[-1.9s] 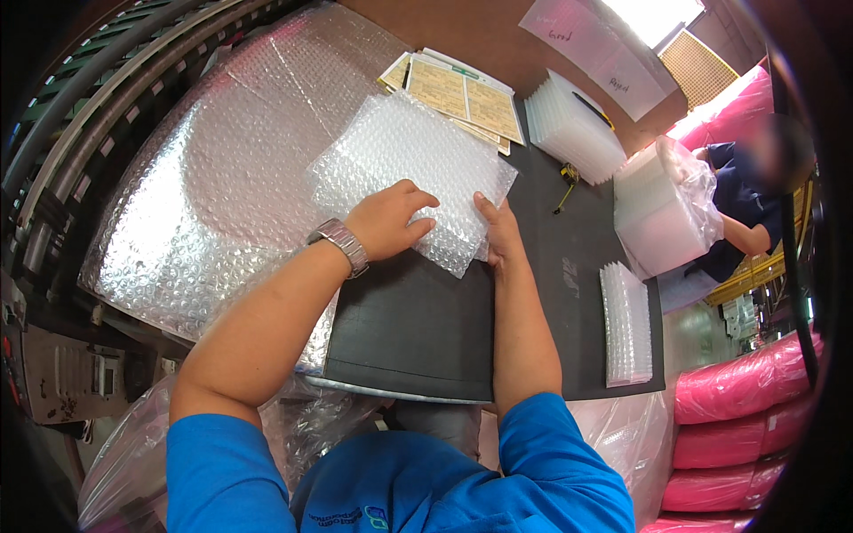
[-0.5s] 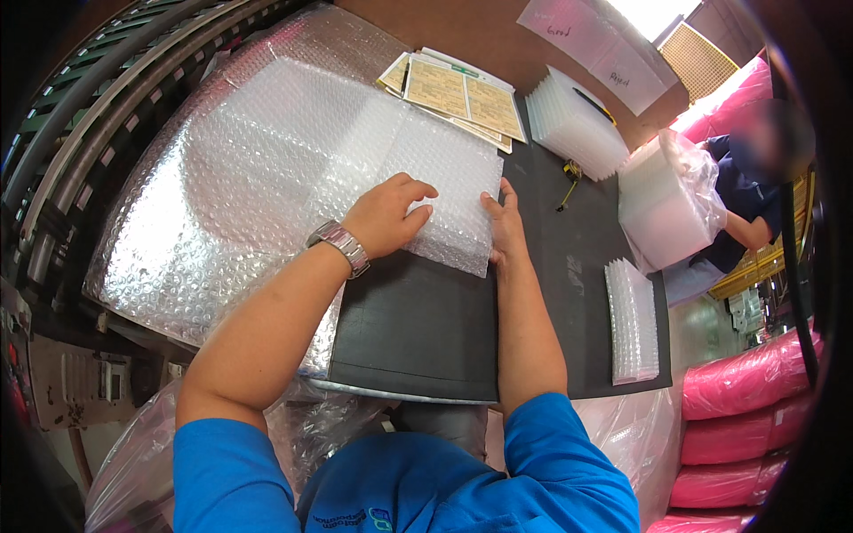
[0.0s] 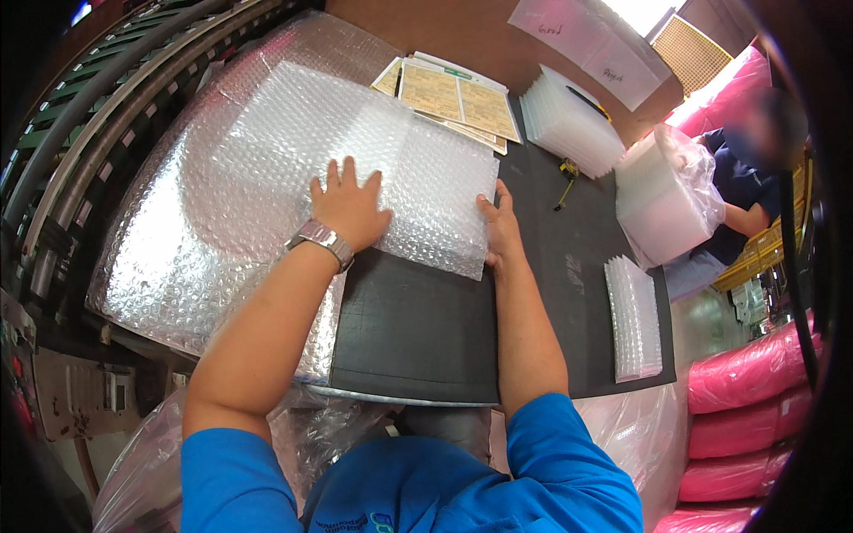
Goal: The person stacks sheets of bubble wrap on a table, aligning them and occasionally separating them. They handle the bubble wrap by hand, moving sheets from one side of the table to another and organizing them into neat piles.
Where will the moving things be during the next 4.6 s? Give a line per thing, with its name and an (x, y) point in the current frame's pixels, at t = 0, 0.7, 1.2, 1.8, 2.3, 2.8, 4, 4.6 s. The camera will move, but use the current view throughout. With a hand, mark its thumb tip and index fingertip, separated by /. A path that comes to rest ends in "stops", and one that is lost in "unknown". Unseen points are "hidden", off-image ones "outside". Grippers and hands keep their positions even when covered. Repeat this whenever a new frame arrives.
stack of clear bubble wrap sheets: (416, 187) (409, 178) (412, 179) (410, 181) (410, 181) (421, 186) (523, 276) (460, 237)
left hand: (392, 208)/(381, 176) (419, 206)/(426, 197) (412, 196)/(419, 188) (424, 206)/(426, 198) (426, 215)/(437, 200) (424, 253)/(434, 204) (423, 314)/(381, 189) (412, 327)/(383, 282)
right hand: (480, 195)/(495, 182) (474, 202)/(492, 185) (474, 202)/(493, 186) (476, 202)/(493, 185) (474, 200)/(493, 185) (469, 215)/(497, 188) (596, 325)/(622, 267) (518, 286)/(532, 224)

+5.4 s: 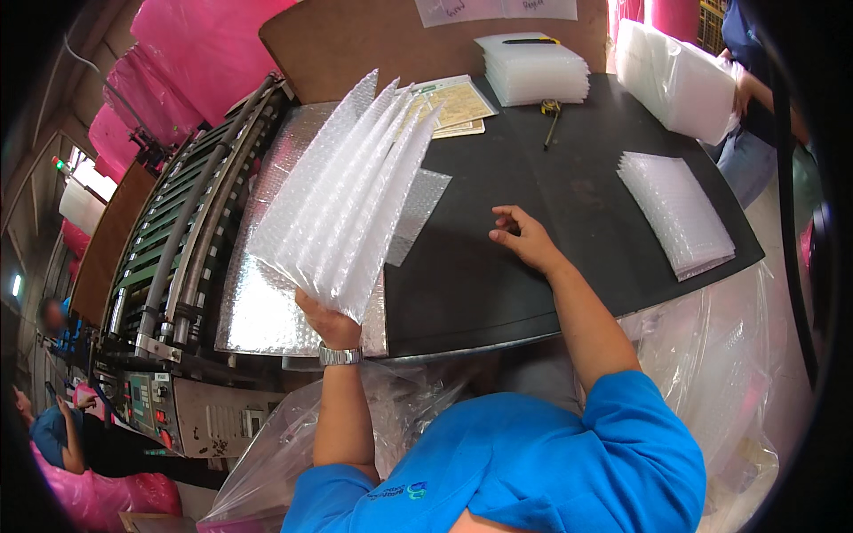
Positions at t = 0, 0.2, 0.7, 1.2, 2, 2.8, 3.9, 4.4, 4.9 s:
stack of clear bubble wrap sheets: (346, 200) (356, 211) (403, 241) (410, 262) (360, 200) (324, 212) (348, 162) (436, 216) (674, 172)
left hand: (346, 283)/(303, 274) (342, 298)/(316, 284) (355, 302)/(320, 287) (355, 305)/(322, 285) (355, 284)/(314, 267) (316, 279)/(340, 260) (330, 216)/(347, 196) (438, 299)/(426, 279) (501, 322)/(493, 291)
right hand: (492, 235)/(495, 213) (491, 236)/(492, 215) (495, 229)/(497, 214) (464, 216)/(448, 198) (457, 221)/(454, 205) (510, 207)/(496, 223) (508, 245)/(503, 251) (497, 261)/(496, 228) (768, 251)/(767, 237)

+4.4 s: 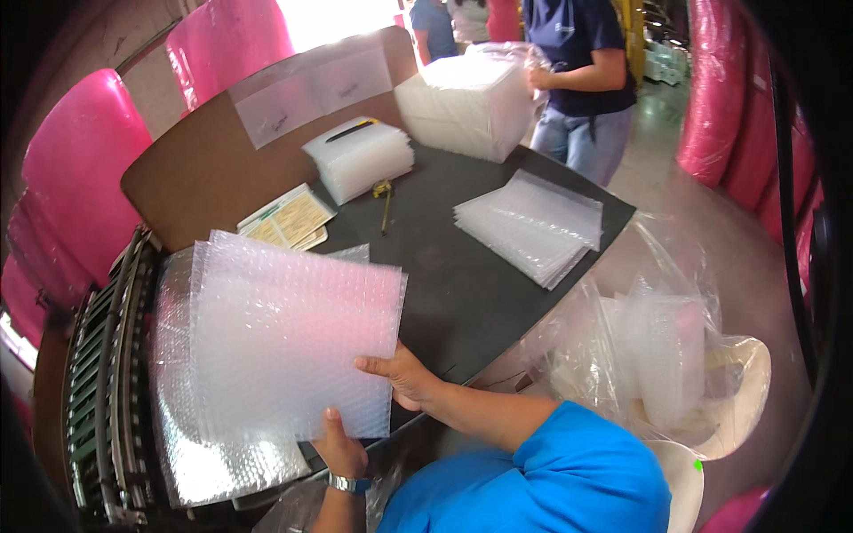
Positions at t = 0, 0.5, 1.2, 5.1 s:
stack of clear bubble wrap sheets: (300, 340) (502, 221) (686, 334) hidden
left hand: (329, 409)/(317, 393) (399, 405)/(381, 381) (402, 408)/(387, 386) unknown
right hand: (360, 362)/(357, 329) (622, 223)/(619, 209) (705, 368)/(699, 383) (399, 82)/(370, 29)

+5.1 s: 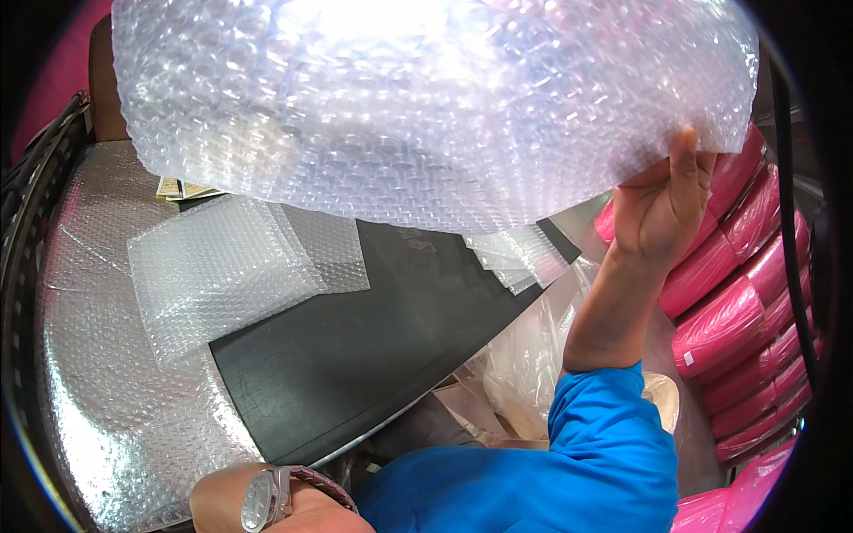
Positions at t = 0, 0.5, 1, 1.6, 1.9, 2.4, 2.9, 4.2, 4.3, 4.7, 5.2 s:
single clear bubble wrap sheet: (433, 100) (434, 98) (521, 124) (500, 225) stops
stack of clear bubble wrap sheets: (240, 266) (240, 266) (240, 266) (240, 266) (240, 266) (239, 260) (262, 266) (295, 249) (295, 234) (277, 254) (283, 237)
right hand: (695, 140)/(703, 108) (697, 143)/(708, 112) (643, 137)/(642, 122) (532, 273)/(515, 254) (459, 252)/(453, 240) (342, 205)/(356, 206) (310, 253)/(327, 219) (417, 299)/(427, 261) (431, 274)/(447, 233) (371, 244)/(368, 167) (364, 252)/(359, 219)

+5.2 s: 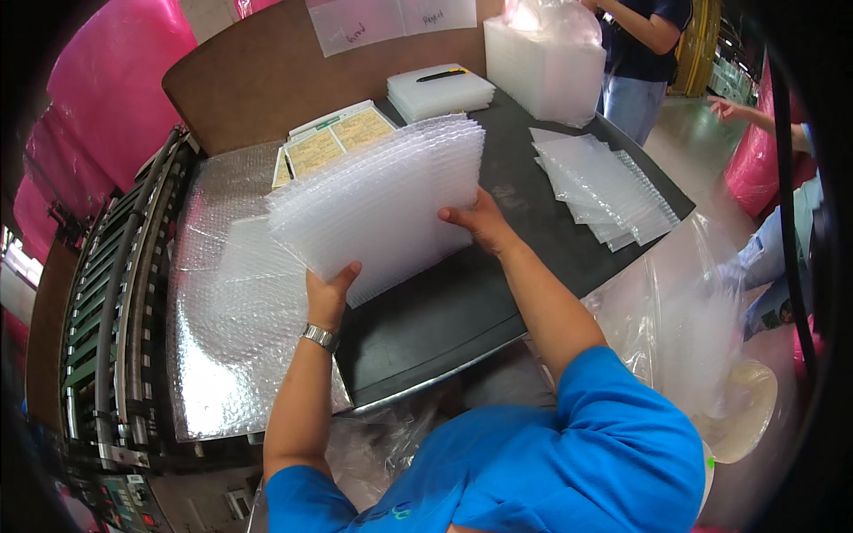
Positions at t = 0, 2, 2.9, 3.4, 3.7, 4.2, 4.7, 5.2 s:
stack of clear bubble wrap sheets: (384, 207) (368, 199) (406, 226) (422, 257) (416, 239) (412, 253) (411, 250) (345, 182)
left hand: (360, 263)/(342, 243) (333, 266)/(299, 248) (350, 272)/(319, 252) (367, 274)/(344, 254) (367, 273)/(336, 251) (370, 275)/(341, 251) (371, 275)/(348, 248) (341, 250)/(309, 235)
right hand: (441, 213)/(443, 183) (459, 208)/(455, 203) (502, 171)/(503, 149) (468, 196)/(477, 190) (513, 155)/(509, 150) (461, 191)/(468, 182) (463, 170)/(466, 166) (509, 199)/(511, 195)

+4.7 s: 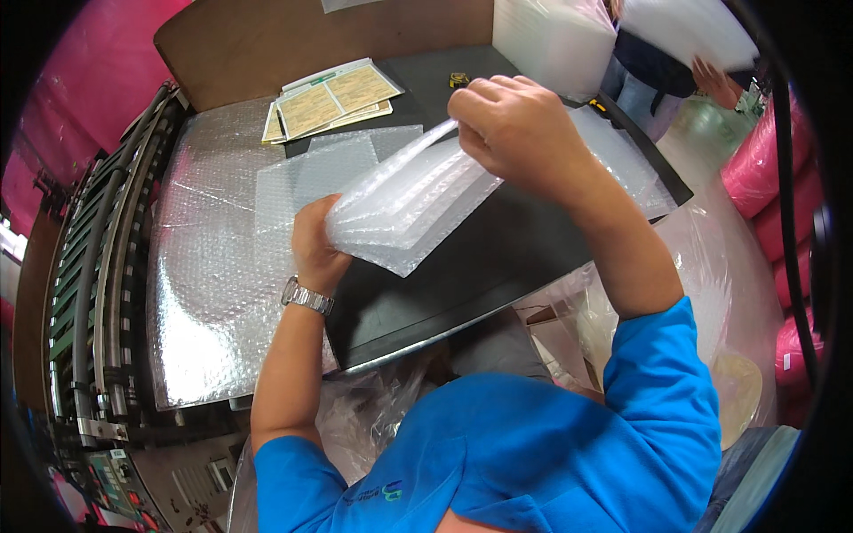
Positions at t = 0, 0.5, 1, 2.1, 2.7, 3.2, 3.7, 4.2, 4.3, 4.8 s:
stack of clear bubble wrap sheets: (411, 200) (337, 130) (333, 128) (263, 142) (445, 182) (578, 169) (776, 239) (687, 268) (685, 264) (664, 281)
left hand: (362, 231)/(339, 201) (332, 203)/(298, 187) (324, 201)/(296, 184) (251, 206)/(273, 189) (363, 228)/(376, 221) (394, 267)/(396, 227) (415, 266)/(412, 239) (413, 263)/(411, 237) (411, 266)/(409, 238) (411, 255)/(412, 234)
right hand: (470, 121)/(474, 117) (515, 156)/(516, 153) (449, 279)/(456, 276) (444, 267)/(453, 265) (449, 254)/(433, 211) (539, 205)/(543, 175) (763, 268)/(767, 277) (677, 269)/(703, 290) (675, 262)/(701, 285) (619, 208)/(633, 190)

